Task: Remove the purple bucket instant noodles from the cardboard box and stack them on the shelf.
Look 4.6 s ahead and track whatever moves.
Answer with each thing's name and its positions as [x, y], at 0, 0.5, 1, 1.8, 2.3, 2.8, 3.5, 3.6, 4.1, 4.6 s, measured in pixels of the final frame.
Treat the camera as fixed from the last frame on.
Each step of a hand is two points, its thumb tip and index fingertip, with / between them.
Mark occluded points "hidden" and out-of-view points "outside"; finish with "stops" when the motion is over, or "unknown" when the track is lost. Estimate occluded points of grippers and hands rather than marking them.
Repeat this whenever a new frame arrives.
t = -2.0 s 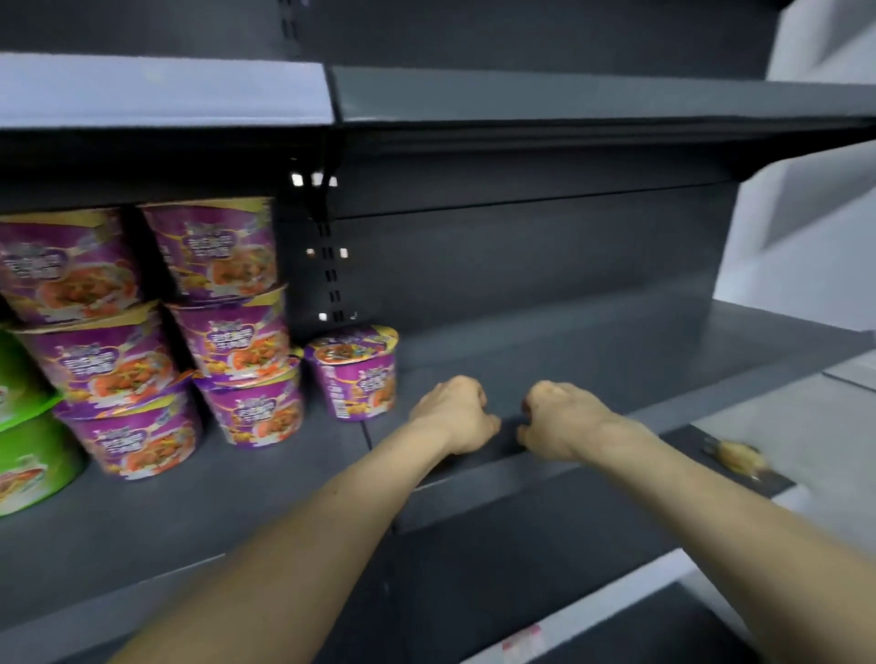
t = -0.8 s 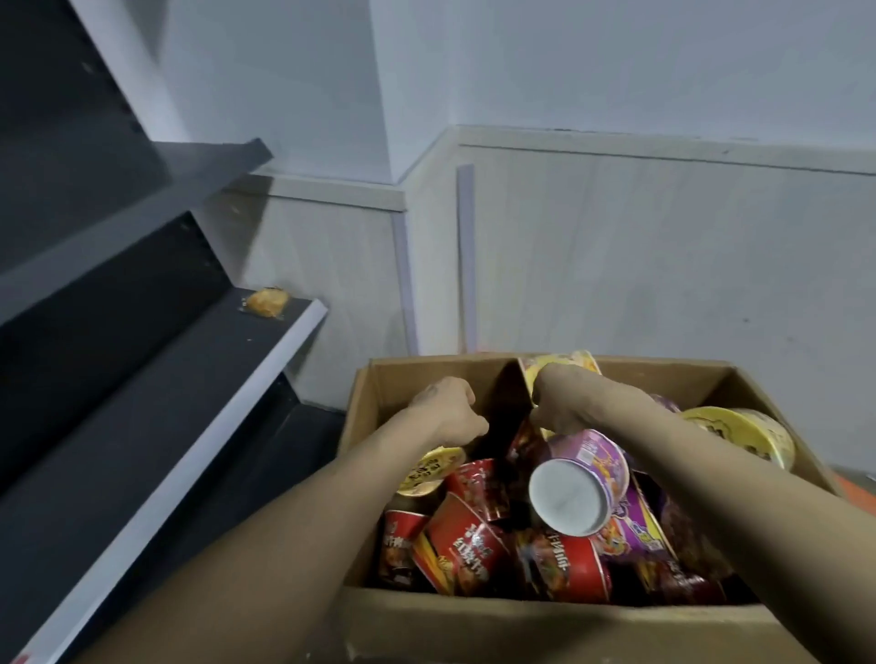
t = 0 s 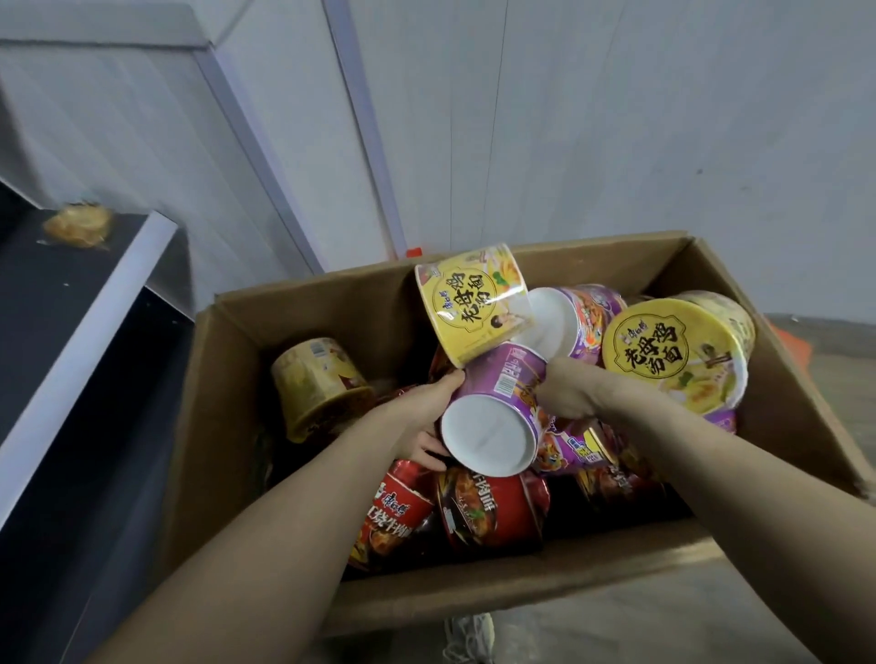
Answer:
purple instant noodle bucket: [495, 411] [491, 418] [433, 435] [266, 401] outside hidden hidden hidden hidden hidden
left hand: [469, 367]/[457, 405] [493, 370]/[488, 420] [406, 428]/[419, 451] [261, 510]/[210, 379] outside unknown
right hand: [550, 396]/[546, 413] [535, 407]/[530, 380] [448, 384]/[469, 429] [334, 407]/[279, 362] outside unknown

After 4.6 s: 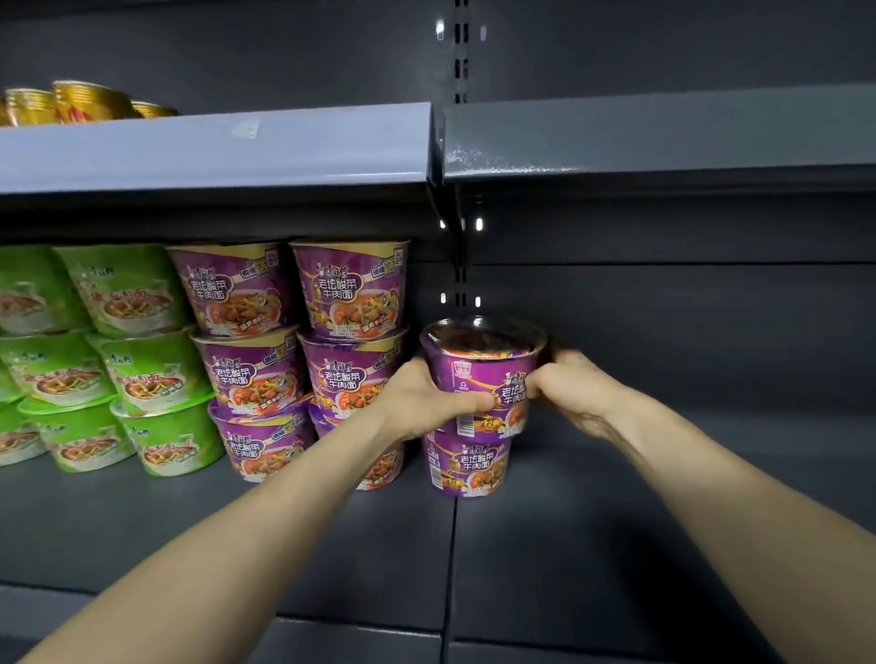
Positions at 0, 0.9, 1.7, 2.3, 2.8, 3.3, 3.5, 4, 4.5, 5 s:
purple instant noodle bucket: [482, 376] [468, 370] [465, 371] stops
left hand: [491, 405]/[467, 378] [471, 424]/[456, 389] [475, 430]/[444, 394] [517, 483]/[501, 467] outside unknown
right hand: [527, 398]/[508, 364] [481, 422]/[491, 371] [467, 421]/[498, 375] [544, 507]/[560, 469] outside unknown

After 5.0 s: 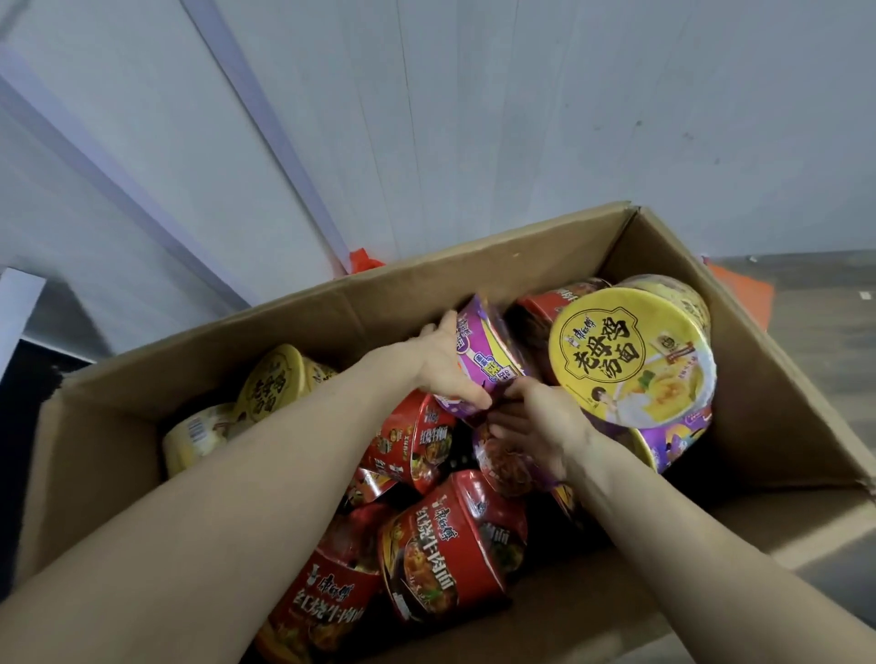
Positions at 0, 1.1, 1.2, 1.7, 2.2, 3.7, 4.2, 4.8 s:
purple instant noodle bucket: [482, 356] [448, 371] [430, 369] [187, 363] hidden hidden hidden hidden
left hand: [491, 404]/[448, 308] [432, 347]/[426, 355] [430, 416]/[404, 356] [187, 508]/[131, 355] unknown
right hand: [505, 396]/[499, 401] [499, 399]/[476, 364] [490, 391]/[458, 357] [294, 399]/[211, 338] unknown

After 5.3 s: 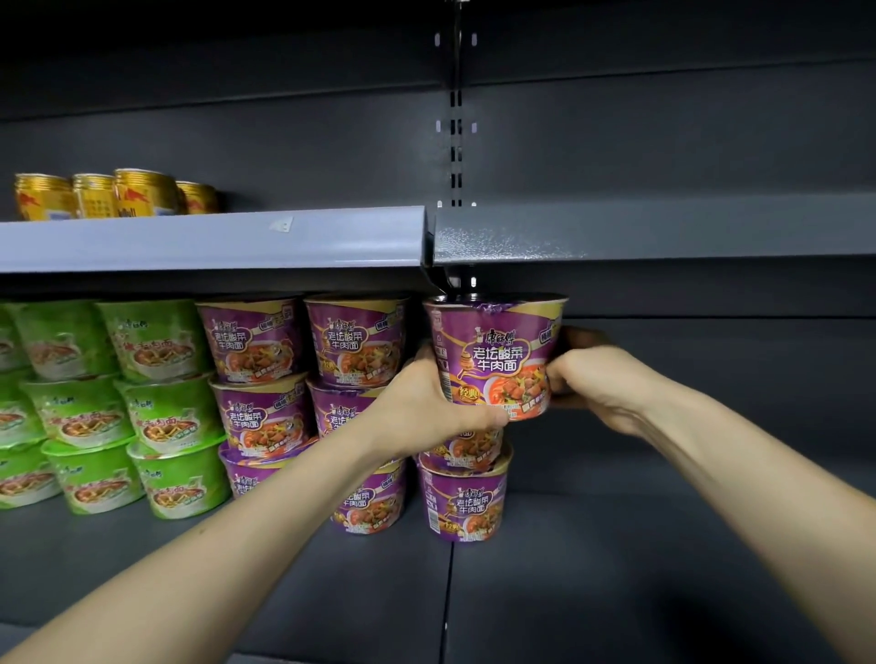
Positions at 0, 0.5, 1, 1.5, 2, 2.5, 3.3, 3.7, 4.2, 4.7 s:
purple instant noodle bucket: [495, 357] [487, 357] [515, 363] [572, 526] [561, 540] [572, 501] [568, 484] [568, 485] [566, 486] [559, 490]
left hand: [512, 416]/[485, 381] [502, 421]/[488, 392] [525, 432]/[492, 371] [573, 594]/[544, 499] [556, 609]/[529, 520] [588, 564]/[540, 504] [572, 538]/[524, 490] [573, 539]/[531, 494] [552, 542]/[516, 499] [538, 549]/[518, 513]
right hand: [554, 387]/[523, 360] [543, 381]/[513, 365] [546, 426]/[529, 369] [608, 619]/[587, 511] [586, 624]/[583, 528] [595, 562]/[594, 498] [586, 534]/[590, 485] [586, 534]/[589, 486] [583, 548]/[581, 517] [578, 554]/[574, 535]

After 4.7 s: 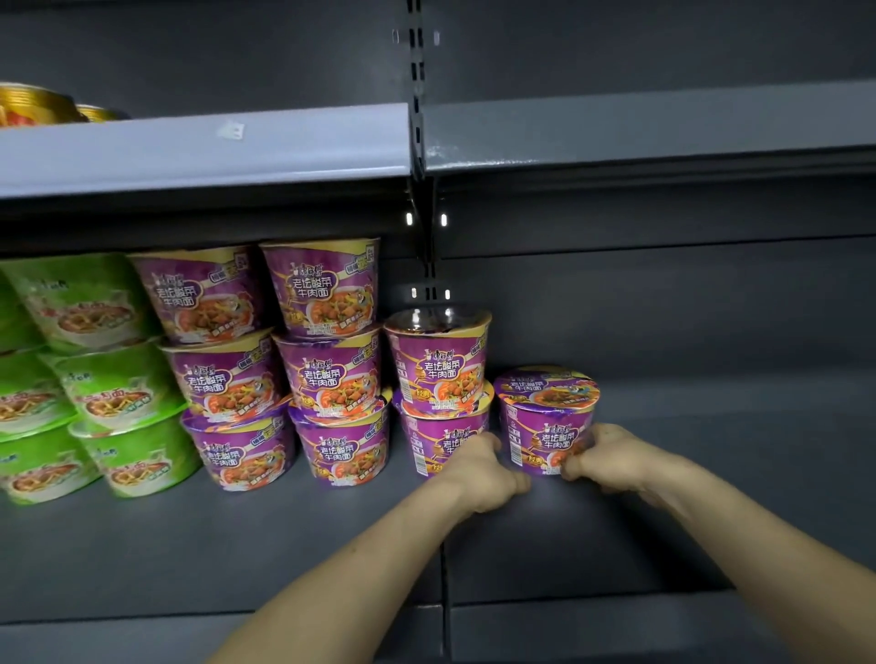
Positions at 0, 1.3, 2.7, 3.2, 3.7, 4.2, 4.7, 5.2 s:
purple instant noodle bucket: [546, 419] [562, 431] stops
left hand: [526, 476]/[503, 447] [816, 621]/[780, 561] unknown
right hand: [564, 476]/[559, 460] outside unknown

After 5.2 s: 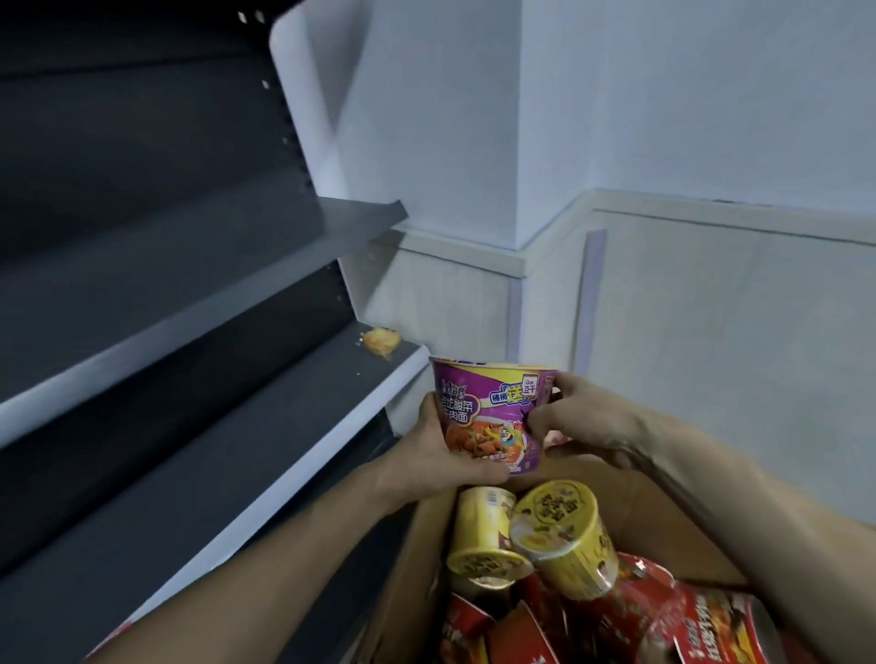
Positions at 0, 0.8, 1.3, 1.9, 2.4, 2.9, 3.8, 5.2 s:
purple instant noodle bucket: [493, 415] [34, 370] outside outside outside outside outside hidden
left hand: [514, 481]/[467, 396] [80, 455]/[29, 366] outside outside outside outside outside [568, 536]/[570, 498]
right hand: [529, 435]/[512, 399] [106, 420]/[100, 334] outside outside outside outside outside [627, 626]/[616, 598]

